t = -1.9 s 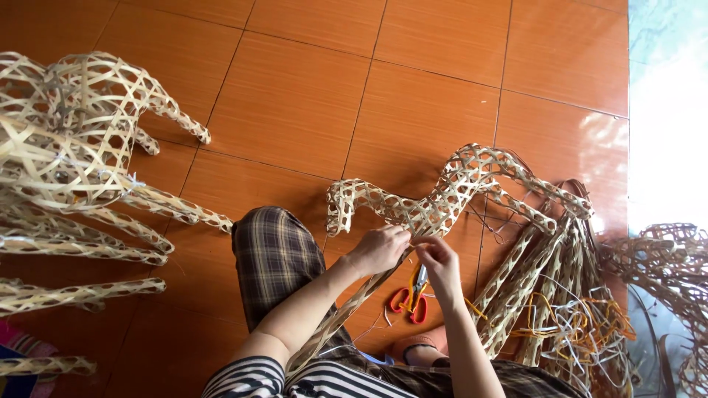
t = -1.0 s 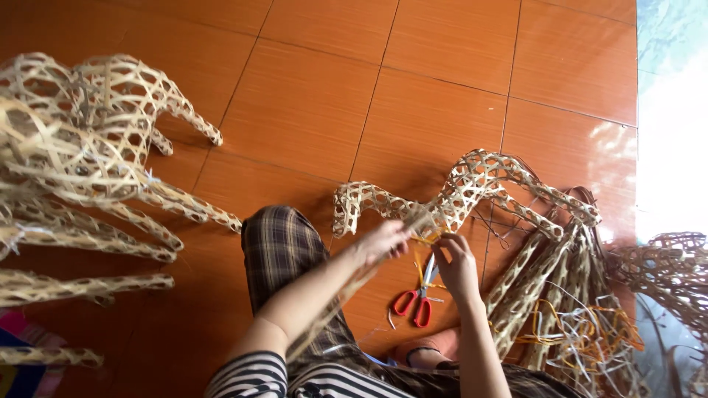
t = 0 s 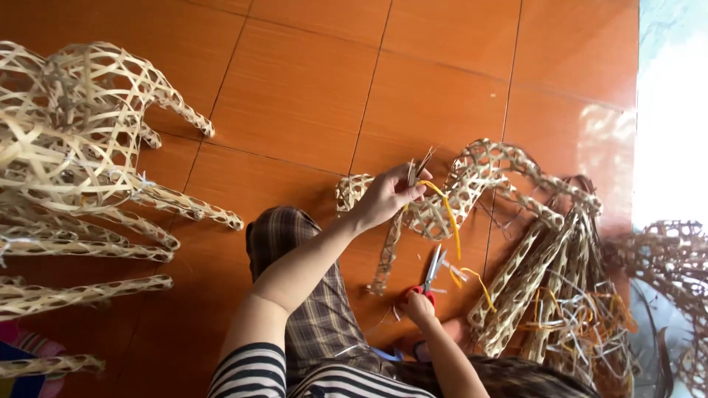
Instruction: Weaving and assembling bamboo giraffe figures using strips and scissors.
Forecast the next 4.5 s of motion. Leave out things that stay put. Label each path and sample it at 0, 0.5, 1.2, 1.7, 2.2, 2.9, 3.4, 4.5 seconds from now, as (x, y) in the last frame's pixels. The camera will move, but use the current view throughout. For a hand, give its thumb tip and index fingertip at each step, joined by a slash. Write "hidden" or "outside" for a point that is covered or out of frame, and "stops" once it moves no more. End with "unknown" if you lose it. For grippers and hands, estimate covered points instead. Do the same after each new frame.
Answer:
woven bamboo leg tube: (394, 234) (396, 243) (406, 229) (398, 225) (399, 223) (415, 232) (409, 252) (391, 262)
red-handled scissors: (425, 287) (438, 292) (446, 291) (429, 291) (416, 292) (454, 304) (446, 285) (431, 294)
orange plastic tie string: (454, 227) (440, 235) (441, 239) (452, 236) (438, 251) (445, 270) (462, 299) (465, 326)
left hand: (423, 193)/(428, 186) (428, 200)/(435, 192) (421, 192)/(424, 188) (414, 193)/(418, 187) (416, 193)/(422, 193) (426, 223)/(438, 209) (426, 250)/(425, 247) (428, 223)/(443, 202)
right hand: (401, 305)/(408, 304) (411, 302)/(436, 297) (424, 299)/(448, 281) (414, 294)/(433, 282) (409, 285)/(399, 280) (435, 321)/(408, 299) (457, 293)/(411, 266) (431, 285)/(427, 290)

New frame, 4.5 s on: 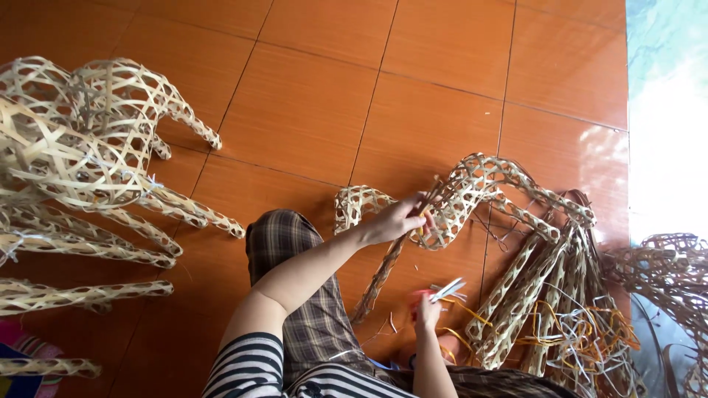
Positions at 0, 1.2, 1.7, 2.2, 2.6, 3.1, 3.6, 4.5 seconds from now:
small woven bamboo giraffe body: (459, 201) (459, 201) (459, 201) (459, 201) (457, 196) (474, 137) (439, 131) (462, 145)
woven bamboo leg tube: (389, 260) (413, 257) (489, 262) (516, 271) (505, 279) (477, 272) (447, 262) (499, 288)
left hand: (426, 222)/(441, 203) (435, 236)/(438, 240) (435, 228)/(444, 228) (403, 233)/(399, 244) (404, 214)/(405, 224) (395, 156)/(386, 139) (404, 181)/(378, 142) (409, 189)/(390, 150)
right hand: (432, 290)/(427, 295) (402, 264)/(413, 236) (488, 257)/(492, 239) (515, 264)/(514, 254) (507, 273)/(507, 265) (496, 251)/(508, 243) (433, 246)/(435, 222) (447, 232)/(453, 211)

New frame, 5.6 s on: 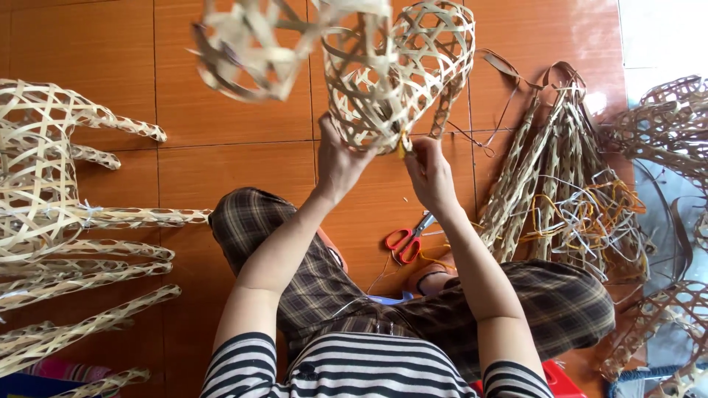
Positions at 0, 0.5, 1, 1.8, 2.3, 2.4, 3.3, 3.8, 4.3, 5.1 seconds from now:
small woven bamboo giraffe body: (398, 80) (375, 72) (349, 71) (383, 100) (386, 92) (384, 89) (363, 95) (367, 96) (383, 96) (371, 73)
woven bamboo leg tube: (442, 199) (426, 190) (413, 200) (409, 218) (406, 216) (399, 213) (413, 211) (415, 201) (412, 203) (396, 170)
left hand: (388, 143)/(343, 112) (362, 131)/(327, 105) (359, 119)/(316, 95) (350, 127)/(328, 108) (354, 127)/(328, 99) (360, 129)/(332, 101) (362, 125)/(332, 104) (351, 134)/(329, 108) (367, 137)/(336, 109) (381, 133)/(359, 108)
right hand: (411, 155)/(420, 144) (391, 144)/(394, 147) (383, 148)/(383, 140) (387, 138)/(381, 153) (384, 139)/(376, 155) (388, 134)/(379, 152) (391, 157)/(394, 160) (390, 158)/(392, 163) (391, 153)/(395, 158) (406, 138)/(391, 142)

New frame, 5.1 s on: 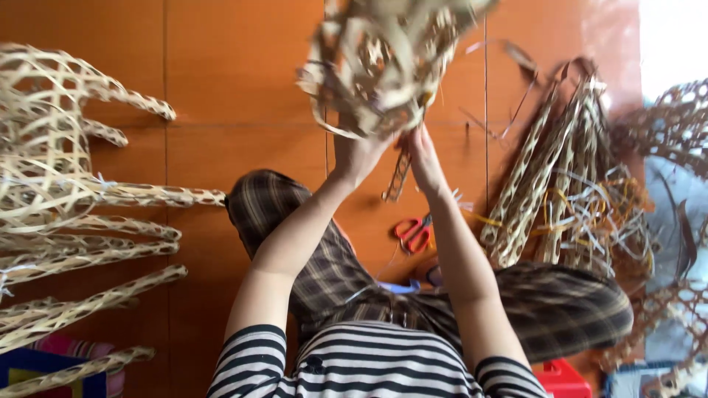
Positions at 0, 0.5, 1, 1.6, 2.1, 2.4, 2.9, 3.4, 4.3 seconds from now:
small woven bamboo giraffe body: (404, 55) (384, 89) (379, 53) (407, 71) (408, 61) (373, 81) (374, 93) (373, 97) (419, 90)
woven bamboo leg tube: (404, 160) (413, 143) (408, 127) (419, 191) (401, 187) (399, 165) (409, 150) (410, 148) (415, 201)
left hand: (393, 121)/(372, 93) (404, 108)/(373, 95) (371, 107)/(339, 70) (362, 121)/(340, 92) (384, 125)/(349, 93) (381, 129)/(368, 111) (389, 105)/(352, 76) (385, 108)/(352, 84) (365, 111)/(356, 109)
right hand: (416, 127)/(400, 131) (419, 117)/(408, 116) (408, 125)/(398, 121) (408, 135)/(387, 146) (391, 147)/(398, 136) (397, 133)/(394, 128) (406, 122)/(404, 110) (404, 121)/(395, 113) (390, 155)/(401, 141)

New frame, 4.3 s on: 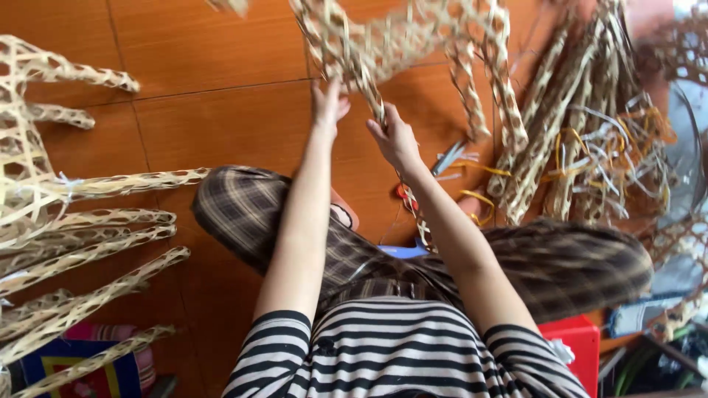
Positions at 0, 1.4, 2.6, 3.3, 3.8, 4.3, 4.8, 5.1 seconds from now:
small woven bamboo giraffe body: (393, 39) (373, 73) (386, 98) stops
woven bamboo leg tube: (398, 171) (391, 140) (372, 205) stops
orange plastic tie string: (482, 168) (482, 168) (407, 133) (375, 127) (351, 117) (354, 119) (343, 126) (351, 133)
left hand: (335, 72)/(326, 69) (356, 69)/(356, 78) (405, 144)/(406, 123) (344, 100)/(348, 102) (353, 115)/(351, 115) (329, 135)/(330, 128) (333, 143)/(338, 127) (342, 134)/(340, 132)
right hand: (367, 122)/(378, 104) (394, 161)/(402, 132) (420, 135)/(414, 125) (407, 150)/(411, 147) (346, 129)/(346, 107) (378, 113)/(379, 114) (350, 124)/(346, 122) (355, 134)/(348, 132)

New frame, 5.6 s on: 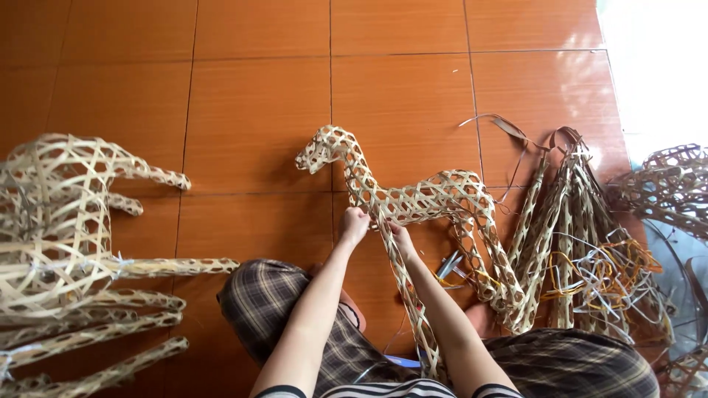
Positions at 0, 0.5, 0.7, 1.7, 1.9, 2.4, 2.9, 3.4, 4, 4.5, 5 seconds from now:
orange plastic tie string: (376, 226) (378, 224) (371, 223) (380, 232) (377, 232) (377, 217) (373, 220) (372, 220) (399, 229) (381, 228) (387, 223)
left hand: (366, 214)/(365, 218) (377, 220)/(376, 218) (375, 217)/(380, 217) (366, 214)/(369, 212) (364, 215)/(375, 206) (372, 206)/(374, 213) (373, 210)/(377, 214) (369, 215)/(371, 214) (365, 204)/(373, 207) (380, 214)/(383, 216) (380, 218)/(384, 209)
right hand: (379, 227)/(375, 224) (376, 220)/(380, 224) (373, 213)/(370, 215) (371, 218)/(366, 212) (372, 218)/(372, 212) (386, 212)/(387, 210) (373, 217)/(371, 215) (373, 218)/(373, 218) (367, 217)/(364, 200) (379, 232)/(381, 222) (386, 226)/(385, 225)

